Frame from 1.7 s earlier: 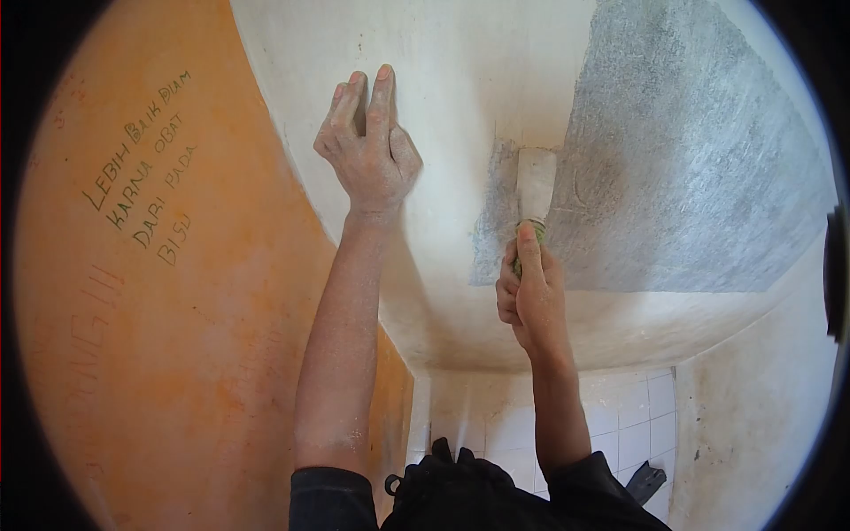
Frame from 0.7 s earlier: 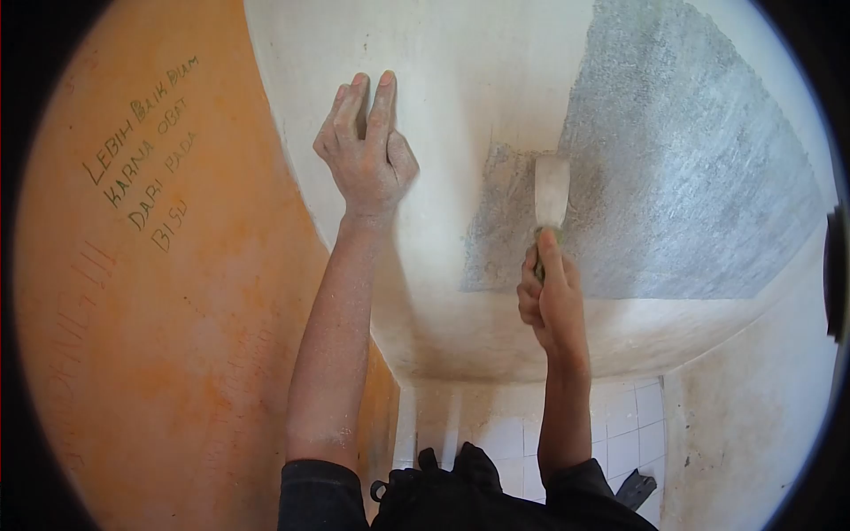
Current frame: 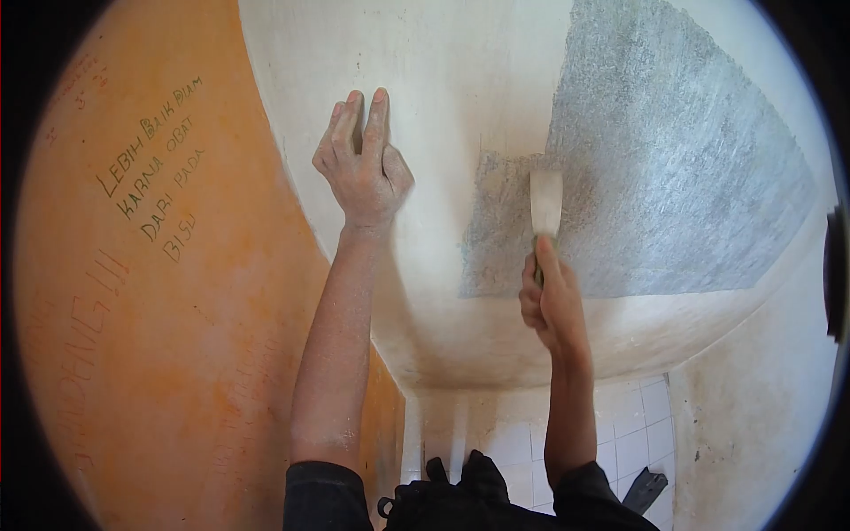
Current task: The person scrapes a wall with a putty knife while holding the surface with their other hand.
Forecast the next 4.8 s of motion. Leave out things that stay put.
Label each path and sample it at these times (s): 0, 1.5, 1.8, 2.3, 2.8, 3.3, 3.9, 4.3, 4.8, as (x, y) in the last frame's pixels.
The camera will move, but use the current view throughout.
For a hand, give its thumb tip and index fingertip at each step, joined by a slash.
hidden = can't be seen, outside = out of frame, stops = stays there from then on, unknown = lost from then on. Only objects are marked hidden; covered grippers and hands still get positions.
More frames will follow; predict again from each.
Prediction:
putty knife with green handle: (545, 228) (510, 223) (513, 193) (511, 214) (529, 231) (532, 215) (545, 205) (538, 222) (504, 218)
right hand: (543, 240)/(531, 275) (510, 233)/(501, 272) (517, 201)/(502, 245) (510, 223)/(498, 263) (527, 243)/(516, 280) (531, 227)/(519, 266) (544, 220)/(529, 257) (537, 234)/(526, 269) (501, 232)/(495, 268)

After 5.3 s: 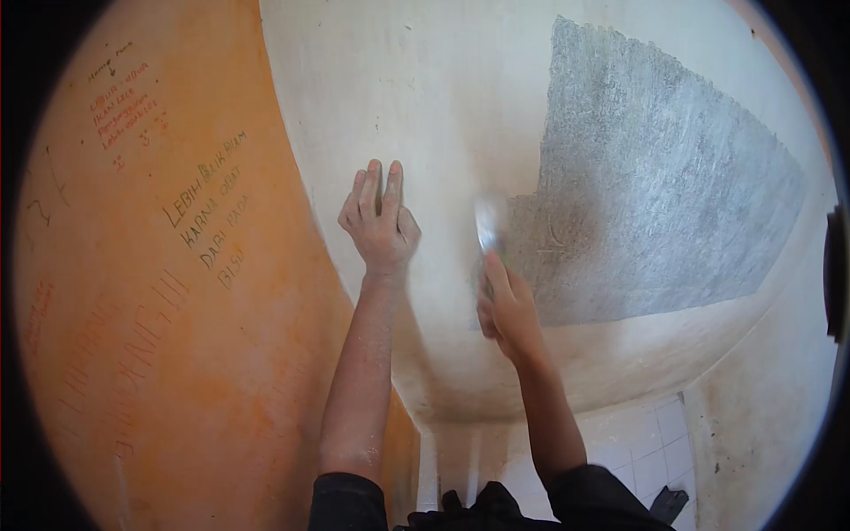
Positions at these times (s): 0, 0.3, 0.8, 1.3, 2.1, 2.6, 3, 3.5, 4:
putty knife with green handle: (490, 246) (511, 206) (502, 256) (506, 254) (512, 263) (517, 269) (502, 270) (505, 284) (513, 270)
right hand: (493, 254)/(489, 288) (513, 216)/(502, 253) (499, 266)/(493, 296) (508, 262)/(502, 292) (510, 269)/(502, 302) (518, 270)/(503, 297) (518, 281)/(501, 274) (633, 285)/(653, 270) (619, 290)/(647, 275)

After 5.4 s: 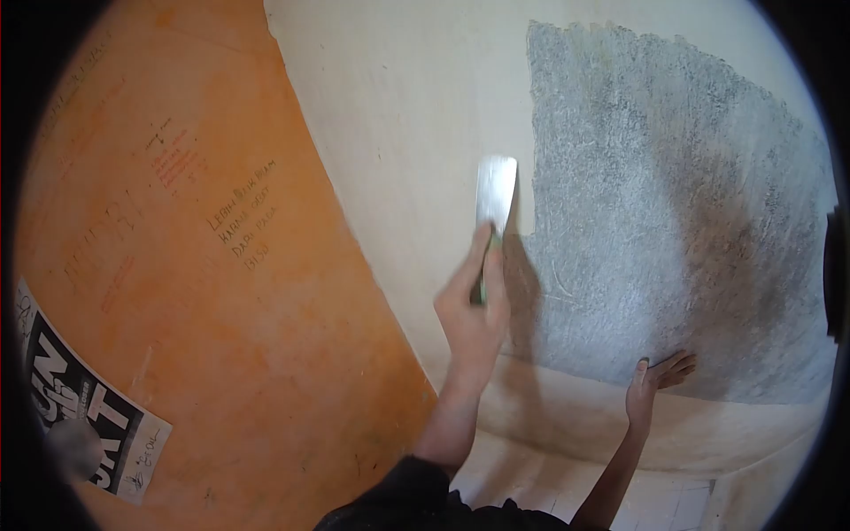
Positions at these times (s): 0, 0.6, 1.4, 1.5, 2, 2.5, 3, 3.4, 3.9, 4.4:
putty knife with green handle: (490, 226) (483, 262) (490, 292) (492, 315) (479, 314) (486, 316) (489, 305) (488, 306) (488, 285) (496, 292)
left hand: (492, 265)/(482, 237) (484, 287)/(477, 262) (483, 323)/(478, 301) (492, 330)/(487, 307) (467, 326)/(463, 308) (489, 338)/(477, 312) (485, 315)/(472, 292) (488, 319)/(479, 298) (493, 299)/(480, 276) (497, 316)/(489, 295)

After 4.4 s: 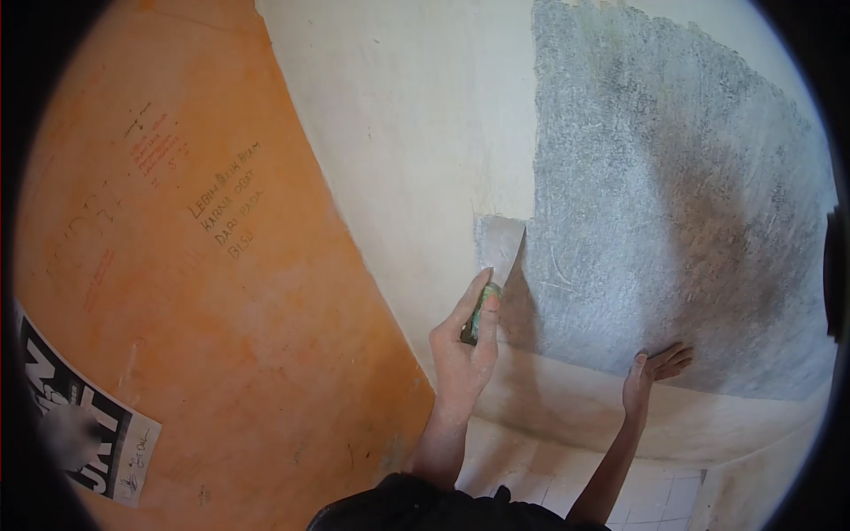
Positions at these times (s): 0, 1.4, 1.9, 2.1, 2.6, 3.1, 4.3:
putty knife with green handle: (493, 279) (479, 290) (471, 220) (482, 289) (471, 226) (472, 293) (483, 301)
left hand: (494, 305)/(485, 282) (477, 300)/(470, 279) (469, 253)/(464, 233) (476, 300)/(469, 276) (471, 257)/(465, 234) (471, 306)/(464, 283) (474, 307)/(469, 284)

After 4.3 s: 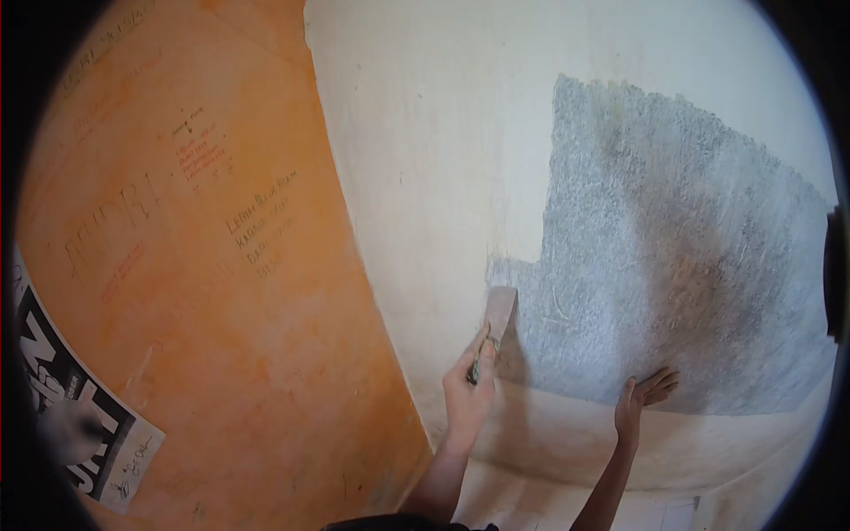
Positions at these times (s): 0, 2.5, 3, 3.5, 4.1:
putty knife with green handle: (494, 332) (482, 304) (484, 274) (486, 288) (494, 287)
left hand: (487, 337)/(481, 317) (474, 316)/(472, 298) (482, 287)/(473, 267) (483, 299)/(474, 276) (492, 298)/(482, 278)

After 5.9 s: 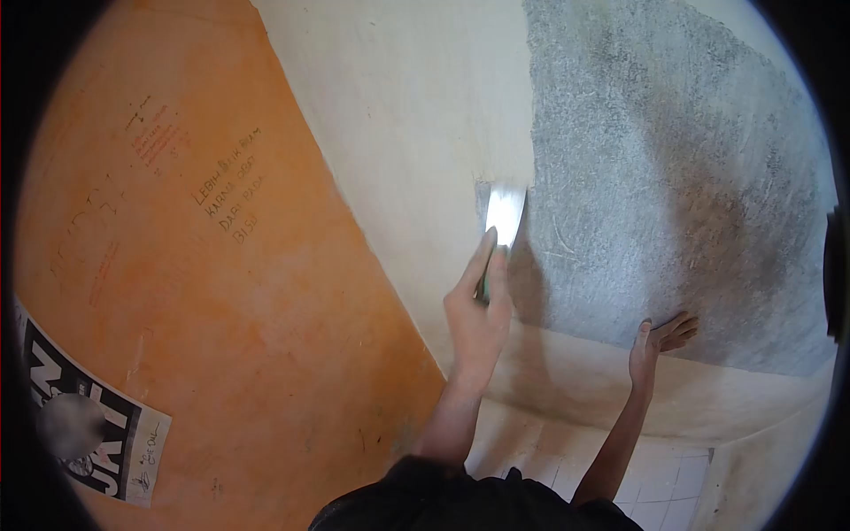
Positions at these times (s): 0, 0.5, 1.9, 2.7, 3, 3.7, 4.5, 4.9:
putty knife with green handle: (498, 243) (509, 245) (535, 238) (526, 161) (529, 283) (518, 202) (512, 204) (519, 244)
left hand: (501, 256)/(492, 234) (508, 265)/(498, 240) (530, 264)/(519, 239) (523, 173)/(507, 151) (526, 289)/(517, 268) (509, 219)/(498, 193) (504, 219)/(494, 199) (511, 264)/(503, 242)

